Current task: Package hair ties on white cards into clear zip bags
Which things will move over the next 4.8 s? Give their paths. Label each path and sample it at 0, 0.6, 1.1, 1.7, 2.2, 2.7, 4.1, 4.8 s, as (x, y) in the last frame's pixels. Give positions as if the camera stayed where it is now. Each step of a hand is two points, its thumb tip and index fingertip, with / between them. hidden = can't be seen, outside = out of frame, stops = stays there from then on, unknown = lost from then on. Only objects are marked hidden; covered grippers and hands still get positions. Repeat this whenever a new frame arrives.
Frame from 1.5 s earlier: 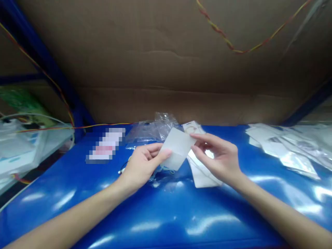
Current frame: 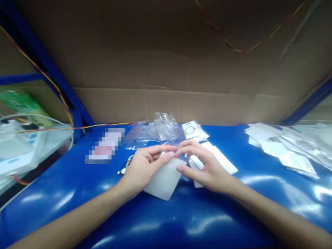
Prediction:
white card: (165, 177) (167, 190) (144, 169) (150, 169) (152, 168) (163, 187) (172, 185) (170, 193)
clear zip bag: (164, 178) (167, 190) (144, 169) (150, 167) (152, 167) (164, 185) (172, 184) (170, 190)
pink hair tie: hidden hidden (167, 157) (166, 156) (173, 152) (182, 152) (177, 151) (177, 159)
left hand: (177, 153)/(177, 149) (177, 170)/(188, 160) (154, 135)/(158, 136) (161, 136)/(160, 136) (164, 142)/(155, 140) (177, 161)/(167, 153) (179, 164)/(173, 160) (180, 170)/(174, 162)
right hand: (179, 168)/(175, 158) (181, 169)/(183, 167) (177, 173)/(169, 165) (172, 183)/(163, 166) (181, 155)/(174, 152) (183, 152)/(182, 144) (182, 164)/(180, 156) (178, 166)/(174, 154)

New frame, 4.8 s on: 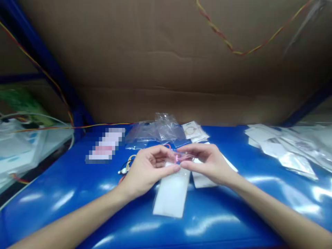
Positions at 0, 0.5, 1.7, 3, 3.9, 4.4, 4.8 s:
white card: (172, 192) (173, 188) (177, 184) (178, 188) (175, 178) (175, 187) (175, 183)
clear zip bag: (172, 189) (173, 186) (177, 182) (178, 186) (174, 175) (175, 184) (175, 181)
pink hair tie: (179, 158) hidden (178, 154) (181, 157) (180, 152) (180, 150) (179, 150)
left hand: (182, 168)/(176, 161) (181, 166)/(174, 164) (180, 165)/(175, 163) (181, 162)/(174, 161) (177, 152)/(171, 151) (181, 166)/(177, 164) (180, 164)/(176, 162)
right hand: (181, 165)/(176, 153) (180, 161)/(178, 160) (183, 161)/(178, 156) (186, 160)/(182, 158) (183, 180)/(185, 177) (186, 159)/(182, 153) (185, 165)/(181, 156)

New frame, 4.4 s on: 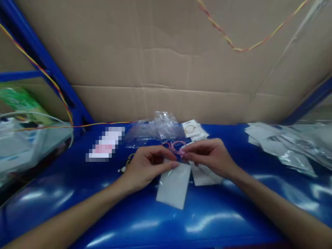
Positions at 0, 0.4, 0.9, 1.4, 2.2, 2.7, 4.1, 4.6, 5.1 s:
white card: (174, 185) (173, 182) (175, 182) (167, 186) (174, 185) (178, 185) (178, 168) (176, 169) (175, 166)
clear zip bag: (174, 183) (173, 180) (175, 180) (168, 184) (174, 183) (178, 182) (178, 166) (176, 166) (175, 164)
pink hair tie: (178, 148) (177, 148) (177, 150) (174, 160) (176, 171) (179, 177) (178, 163) stops
left hand: (180, 164)/(176, 162) (179, 162)/(175, 160) (179, 163)/(171, 159) (176, 155)/(168, 158) (176, 153)/(168, 156) (177, 153)/(169, 156) (174, 151)/(174, 143) (173, 150)/(173, 149) (172, 149)/(172, 153)
right hand: (184, 157)/(181, 151) (184, 163)/(180, 154) (181, 162)/(179, 158) (178, 173)/(174, 168) (178, 170)/(172, 165) (179, 179)/(177, 172) (182, 153)/(180, 145) (183, 153)/(181, 152) (183, 151)/(183, 153)

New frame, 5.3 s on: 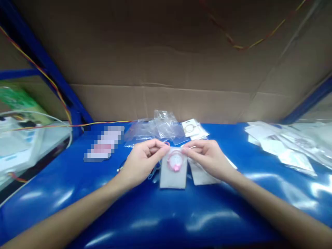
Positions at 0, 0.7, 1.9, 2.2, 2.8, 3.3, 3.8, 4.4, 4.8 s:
white card: (174, 169) (174, 169) (195, 125) stops
clear zip bag: (174, 167) (174, 167) (195, 125) stops
pink hair tie: (175, 162) (174, 162) (195, 122) stops
clear zip bag: hidden hidden hidden hidden hidden (174, 123) (172, 130) (168, 128) (167, 117)
bunch of clear zip bags: (168, 124) (168, 124) (168, 124) (168, 124) (168, 124) (173, 125) (172, 130) (169, 129) (170, 122)
left hand: (173, 147)/(169, 154) (176, 152)/(179, 152) (172, 160)/(175, 158) (171, 163)/(173, 162) (174, 135)/(174, 128) (177, 116)/(173, 113) (170, 127)/(162, 113) (164, 121)/(160, 113) (165, 108)/(164, 111)
right hand: (182, 150)/(181, 153) (180, 155)/(181, 162) (203, 127)/(200, 128) (192, 156)/(191, 144) (204, 158)/(196, 140) (204, 159)/(196, 141) (201, 165)/(192, 145) (199, 165)/(190, 142) (195, 159)/(187, 135)

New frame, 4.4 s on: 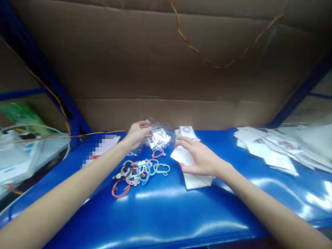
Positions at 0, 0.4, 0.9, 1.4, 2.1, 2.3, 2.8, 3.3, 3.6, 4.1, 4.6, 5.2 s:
clear zip bag: (158, 136) (156, 127) (152, 148) (156, 161) (162, 176) (161, 171) (155, 165) (154, 169) (154, 170) (156, 173) (155, 175) (152, 176)
white card: hidden hidden hidden hidden hidden hidden (185, 157) (184, 155) (185, 156) (180, 136) (169, 138) (165, 146)
bunch of clear zip bags: (160, 137) (160, 131) (156, 135) (151, 134) stops
left hand: (154, 130)/(152, 123) (155, 120)/(154, 122) (155, 138)/(152, 143) (161, 153)/(160, 151) (163, 162)/(152, 150) (161, 160)/(158, 156) (155, 150)/(155, 143) (158, 152)/(157, 145) (159, 153)/(158, 147) (161, 156)/(161, 148) (162, 159)/(162, 151) (164, 160)/(165, 151)
right hand: (181, 166)/(174, 147) (178, 161)/(172, 141) (176, 154)/(170, 133) (181, 166)/(172, 147) (173, 146)/(177, 158) (172, 147)/(176, 159) (175, 162)/(178, 152) (180, 160)/(180, 155) (186, 151)/(186, 155) (187, 130)/(188, 133) (177, 140)/(182, 140) (174, 145)/(178, 141)

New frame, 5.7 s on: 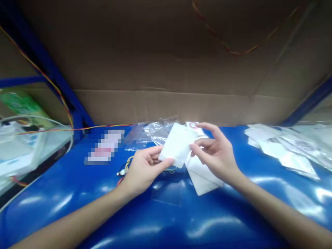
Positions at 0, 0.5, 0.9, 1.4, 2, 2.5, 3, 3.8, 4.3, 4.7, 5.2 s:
clear zip bag: (168, 181) (168, 178) (170, 175) (162, 164) (152, 160) (153, 164) (161, 177) (173, 184) (174, 186) (174, 188) (174, 185)
white card: (178, 145) (171, 163) (170, 176) (162, 166) (152, 162) (153, 165) (161, 178) (173, 185) (174, 187) (174, 189) (174, 187)
pale green hair tie: hidden hidden hidden hidden (170, 170) (176, 163) (185, 140) (178, 151) (173, 156) (172, 159) (170, 160)
left hand: (178, 159)/(177, 149) (177, 159)/(176, 147) (177, 160)/(175, 147) (165, 144)/(161, 135) (158, 139)/(153, 134) (160, 141)/(156, 137) (168, 153)/(171, 152) (177, 165)/(175, 157) (179, 169)/(177, 151) (180, 171)/(179, 153) (177, 167)/(177, 149)
right hand: (191, 146)/(194, 130) (187, 158)/(179, 145) (180, 174)/(173, 156) (185, 156)/(180, 141) (177, 176)/(171, 176) (181, 160)/(179, 159) (190, 139)/(189, 136) (185, 154)/(184, 150) (184, 161)/(176, 158) (180, 164)/(177, 159) (181, 166)/(177, 159)

